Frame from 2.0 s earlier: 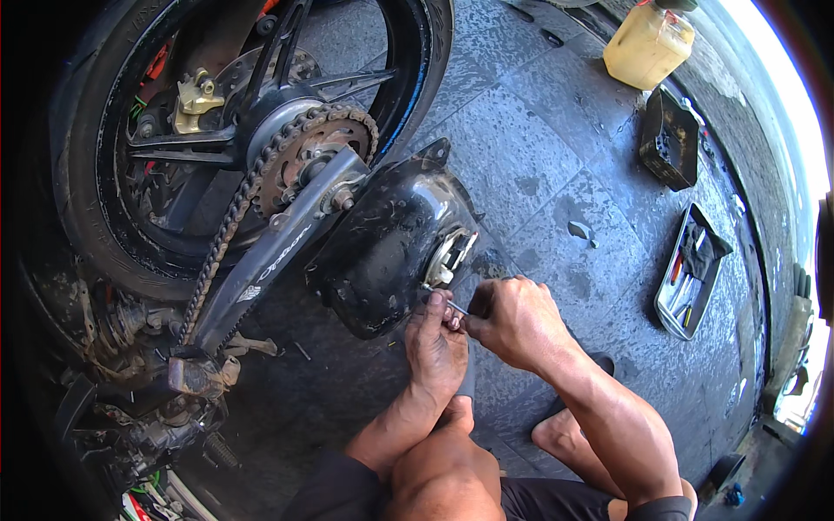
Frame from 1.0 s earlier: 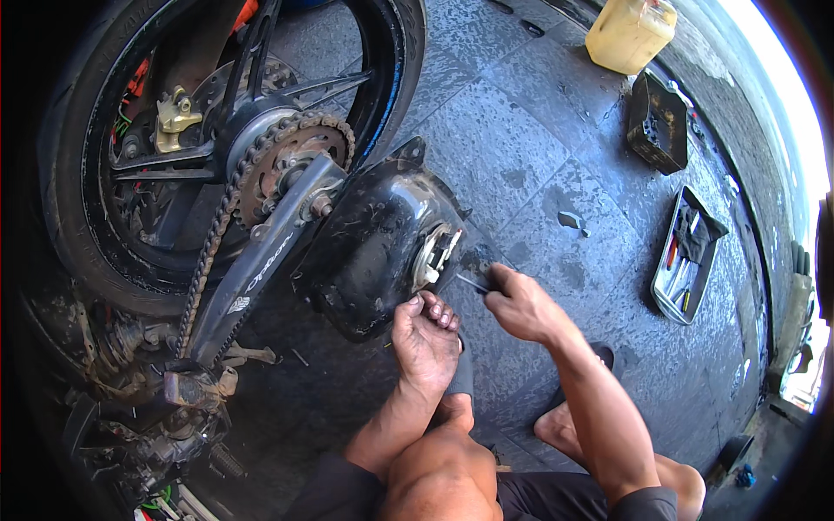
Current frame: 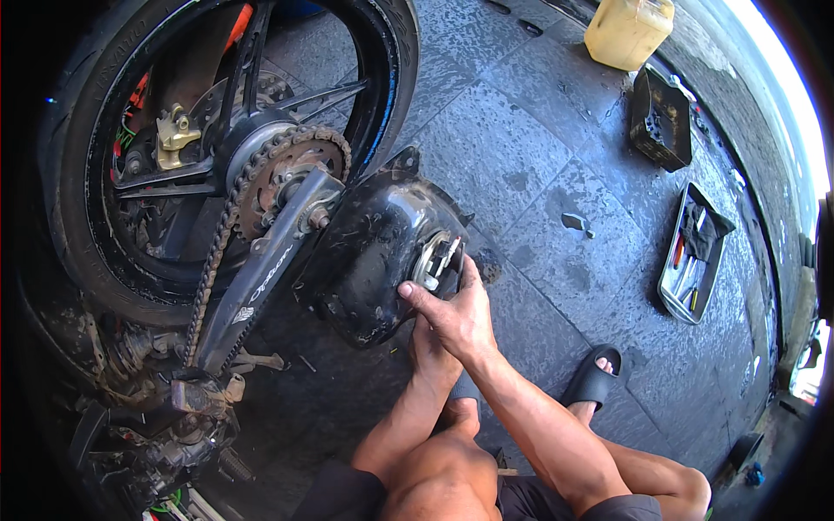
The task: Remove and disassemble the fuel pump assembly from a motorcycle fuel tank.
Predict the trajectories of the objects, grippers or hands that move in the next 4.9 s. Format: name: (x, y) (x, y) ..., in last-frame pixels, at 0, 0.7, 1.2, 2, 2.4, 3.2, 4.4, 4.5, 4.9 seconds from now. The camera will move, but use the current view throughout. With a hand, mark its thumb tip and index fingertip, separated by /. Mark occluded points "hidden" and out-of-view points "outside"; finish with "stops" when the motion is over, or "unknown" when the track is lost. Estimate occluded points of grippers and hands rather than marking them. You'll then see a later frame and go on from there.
small metal socket wrench: (497, 301) (543, 303) (637, 278) (620, 316) (608, 300) stops
silver retaining ring: (434, 264) (462, 322) (484, 310) (580, 288) (572, 285) stops
gray tool tray: (693, 253) (693, 253) (687, 262) (615, 284) (611, 285) stops
orange-handled pliers: (679, 247) (679, 247) (679, 247) (597, 261) (597, 259) stops
yellow and black screwdriver: (695, 296) (695, 296) (695, 296) (598, 335) (591, 338) (592, 331) stops
left hand: (441, 300)/(456, 283) (445, 298)/(473, 295) (465, 314)/(480, 304) (578, 305)/(576, 297) (550, 320)/(547, 304) (465, 322)/(462, 319) (451, 324)/(452, 320) stops
right hand: (405, 290)/(457, 250) (514, 312)/(551, 279) (623, 283)/(637, 283) (620, 308)/(613, 310) (602, 294)/(619, 288) (433, 282)/(450, 253) (455, 280)/(448, 266) (460, 278)/(449, 268) (460, 279)/(459, 263)

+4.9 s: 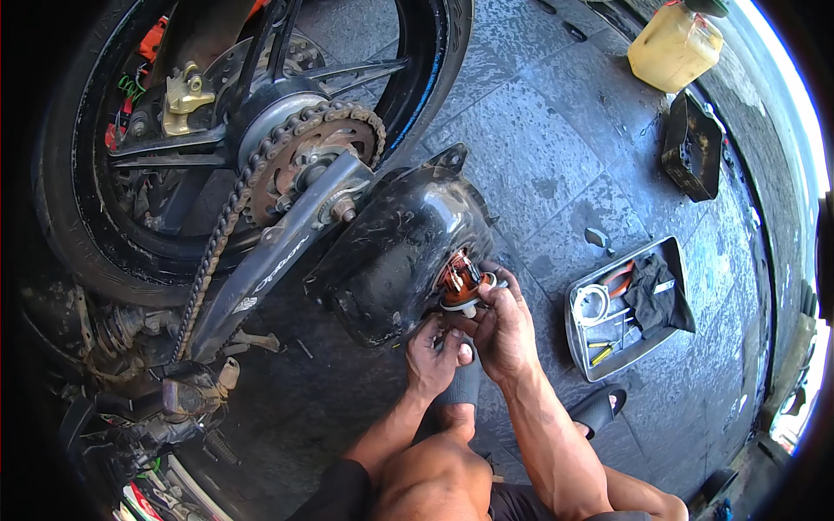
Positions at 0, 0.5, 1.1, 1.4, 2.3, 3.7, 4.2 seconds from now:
orange and white fuel pump assembly: (463, 283) (457, 288) (474, 283) (477, 287) (473, 293) (521, 311) (524, 346)
left hand: (461, 327)/(461, 325) (455, 327)/(456, 322) (453, 321)/(457, 312) (452, 321)/(456, 313) (450, 317)/(454, 309) (423, 313)/(457, 299) (508, 346)/(519, 317)
right hand: (484, 287)/(483, 268) (470, 307)/(480, 279) (506, 302)/(482, 263) (509, 313)/(488, 268) (501, 292)/(487, 270) (544, 288)/(518, 274) (539, 336)/(502, 335)

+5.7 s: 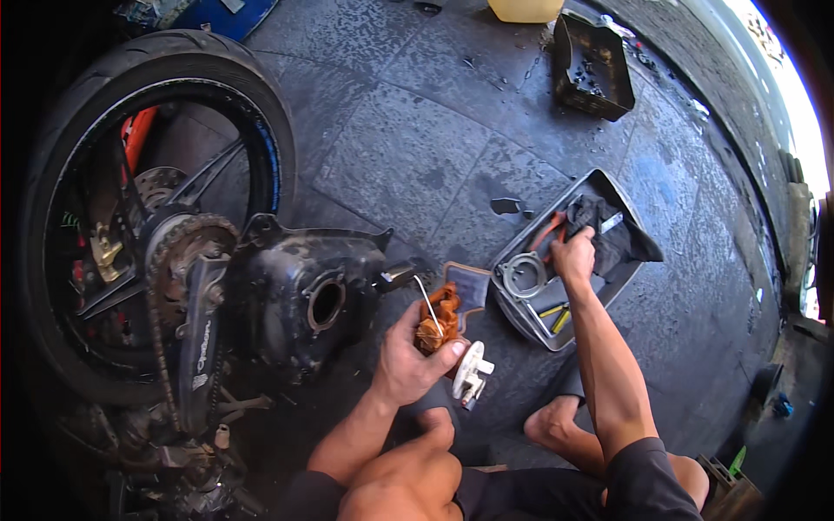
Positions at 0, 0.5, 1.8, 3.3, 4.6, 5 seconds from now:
orange and white fuel pump assembly: (447, 332) (435, 388) (502, 496) (533, 506) (515, 485) (470, 473)
orange-handled pliers: (554, 233) (569, 216) (589, 517) (634, 485) (584, 385) (487, 377)
left hand: (455, 342)/(446, 309) (442, 422)/(443, 321) (527, 507)/(511, 460) outside/(531, 480) (489, 502)/(499, 436) (436, 494)/(464, 432)
right hand: (547, 238)/(577, 238) (568, 226)/(606, 216) (603, 500)/(612, 487) (590, 485)/(595, 464) (579, 400)/(583, 388) (523, 348)/(534, 340)

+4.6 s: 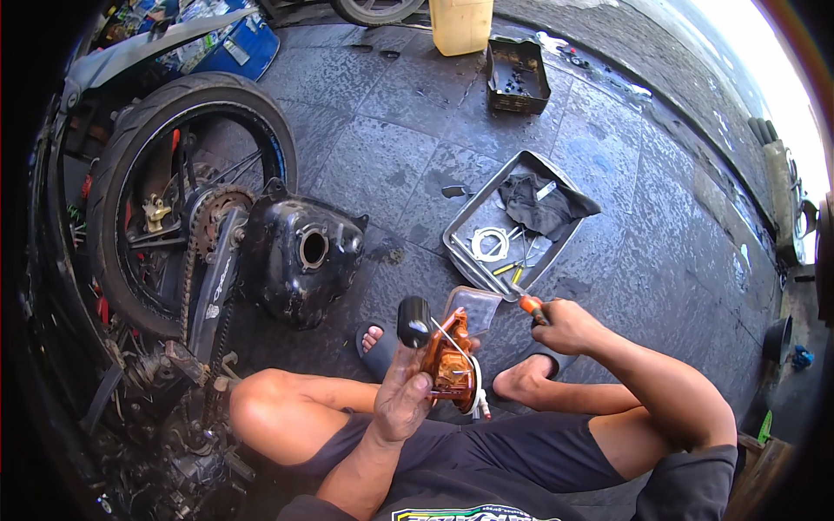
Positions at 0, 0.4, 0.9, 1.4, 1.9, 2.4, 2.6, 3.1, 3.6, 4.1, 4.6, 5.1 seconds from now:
orange and white fuel pump assembly: (452, 363) (416, 360) (426, 361) (436, 359) (445, 364) (446, 365) (447, 362) (469, 353) (449, 341) (450, 346) (436, 348) (427, 358)
orange-handled pliers: (528, 302) (455, 325) (455, 325) (455, 325) (455, 325) (455, 325) (455, 325) (455, 325) (455, 325) (455, 325) (460, 325) (492, 310)
yellow and black screwdriver: (519, 271) (519, 271) (528, 257) (552, 391) (512, 382) (497, 380) (494, 380) (494, 311) (529, 254) (526, 227) (527, 234) (527, 234)
small orange plastic clip: hidden hidden hidden hidden (431, 347) (434, 354) (436, 350) (478, 335) (514, 270) stops
left hand: (425, 370)/(434, 316) (382, 369)/(413, 326) (390, 373)/(423, 330) (402, 379)/(427, 333) (420, 385)/(437, 331) (431, 383)/(441, 332) (434, 377)/(440, 330) (482, 374)/(453, 331) (456, 355)/(445, 319) (432, 346)/(436, 318) (421, 351)/(441, 327) (440, 368)/(434, 347)
right hand: (538, 332)/(545, 326) (491, 305)/(501, 299) (518, 267)/(537, 263) (566, 406)/(551, 376) (554, 424)/(528, 390) (526, 428)/(513, 385) (511, 420)/(507, 384) (486, 336)/(500, 343) (525, 259)/(535, 267) (518, 248)/(524, 248) (478, 346)/(478, 330) (549, 346)/(533, 324)

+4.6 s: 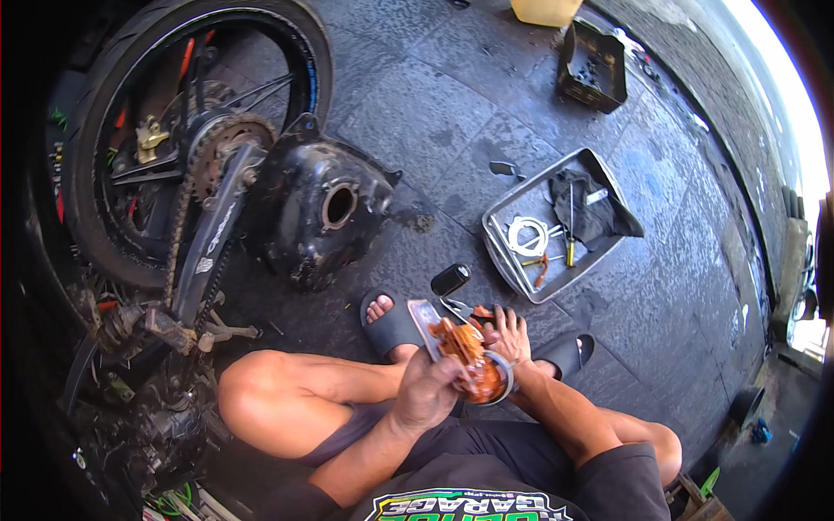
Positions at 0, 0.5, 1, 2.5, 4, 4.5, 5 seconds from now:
orange and white fuel pump assembly: (468, 357) (464, 374) (475, 395) (486, 408) hidden hidden hidden
orange-handled pliers: (476, 314) (499, 372) (523, 416) (559, 432) (552, 444) (503, 433) (500, 431)
left hand: (455, 362)/(473, 331) (481, 393)/(470, 359) (494, 404)/(470, 387) (486, 415)/(487, 386) unknown
right hand: (484, 335)/(488, 318) (573, 371)/(564, 344) (585, 440)/(593, 407) (597, 445)/(610, 421) (565, 445)/(568, 422) (535, 461)/(545, 445) (534, 466)/(547, 452)

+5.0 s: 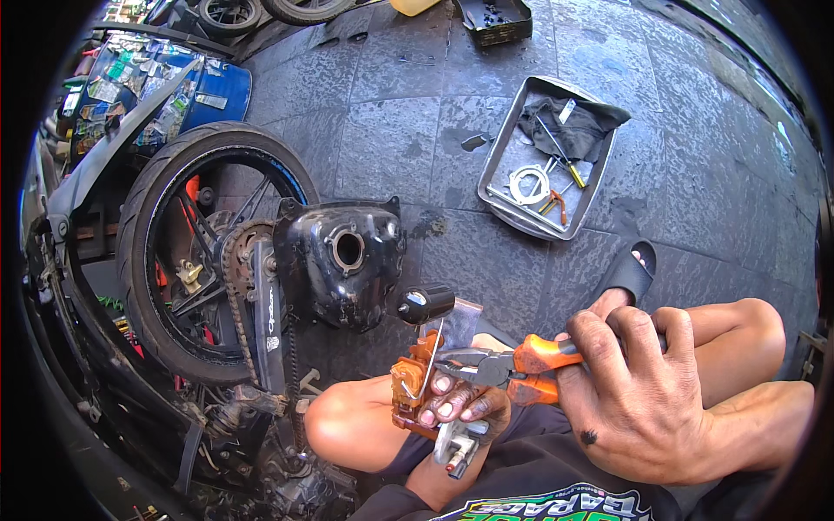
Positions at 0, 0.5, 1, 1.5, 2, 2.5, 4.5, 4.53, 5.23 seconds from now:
orange-handled pliers: (512, 370) (526, 369) (522, 373) (509, 373) (518, 373) (522, 378) (469, 306) stops
yellow and black screwdriver: (567, 160) (567, 160) (567, 160) (567, 160) (567, 160) (567, 160) (624, 388) (621, 388) (614, 394)
right hand: (584, 399)/(591, 379) (603, 389)/(610, 367) (589, 400)/(597, 376) (584, 403)/(590, 373) (590, 408)/(597, 377) (598, 402)/(618, 387) (693, 390)/(640, 378) (693, 392)/(638, 377) (672, 410)/(622, 394)

